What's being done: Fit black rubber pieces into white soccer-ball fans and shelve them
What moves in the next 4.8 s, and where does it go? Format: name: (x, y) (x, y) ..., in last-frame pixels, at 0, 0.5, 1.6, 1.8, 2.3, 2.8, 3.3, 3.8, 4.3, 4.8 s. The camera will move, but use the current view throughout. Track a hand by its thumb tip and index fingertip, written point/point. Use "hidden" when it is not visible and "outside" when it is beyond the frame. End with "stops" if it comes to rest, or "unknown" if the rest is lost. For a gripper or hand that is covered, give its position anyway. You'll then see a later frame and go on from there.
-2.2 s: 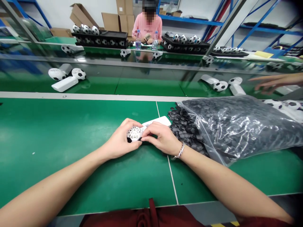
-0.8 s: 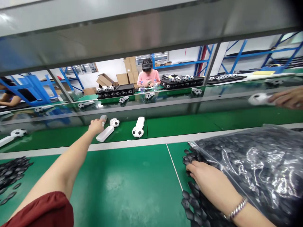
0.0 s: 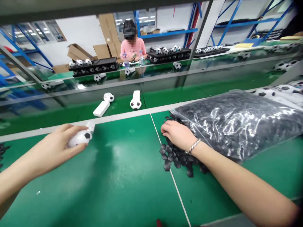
white soccer-ball fan: (83, 136) (108, 157) (130, 159) (133, 155) (129, 156) (127, 151) (125, 152) (125, 152) (129, 151) (131, 148)
black rubber piece: hidden (149, 143) (144, 153) (142, 154) (139, 157) (133, 155) (132, 157) (132, 157) (132, 159) hidden
black rubber piece: hidden hidden hidden hidden hidden (147, 154) (142, 156) (142, 155) (143, 159) (137, 160)
black rubber piece: hidden hidden hidden hidden hidden hidden hidden hidden (159, 153) (151, 148)
left hand: (87, 141)/(89, 129) (116, 168)/(124, 146) (144, 155)/(141, 137) (138, 156)/(140, 138) (132, 156)/(140, 138) (128, 154)/(140, 138) (146, 159)/(141, 139) (145, 159)/(142, 141) (145, 166)/(144, 143) (144, 163)/(145, 144)
right hand: (165, 133)/(164, 134) (153, 143)/(150, 144) (147, 150)/(145, 139) (162, 143)/(162, 143) (161, 150)/(159, 149) (150, 153)/(146, 156) (143, 156)/(143, 152) (144, 156)/(139, 144) (160, 157)/(160, 153) (151, 150)/(147, 149)

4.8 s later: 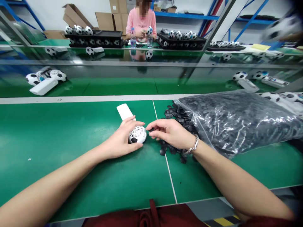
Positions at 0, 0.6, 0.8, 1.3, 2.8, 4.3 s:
white soccer-ball fan: (133, 126) (134, 126) (134, 125) (132, 125) (144, 127) (154, 85)
black rubber piece: (151, 131) (143, 134) (142, 137) (139, 138) hidden hidden
left hand: (141, 144)/(145, 127) (138, 144)/(145, 128) (143, 143)/(145, 128) (139, 141)/(144, 130) (137, 139)/(143, 129) (141, 91)/(139, 89)
right hand: (150, 133)/(146, 132) (146, 136)/(143, 136) (144, 137)/(143, 137) (152, 125)/(155, 126) (138, 137)/(141, 133) (142, 137)/(143, 136)

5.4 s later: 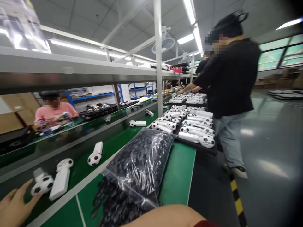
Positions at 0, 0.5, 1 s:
white soccer-ball fan: (42, 182) outside outside

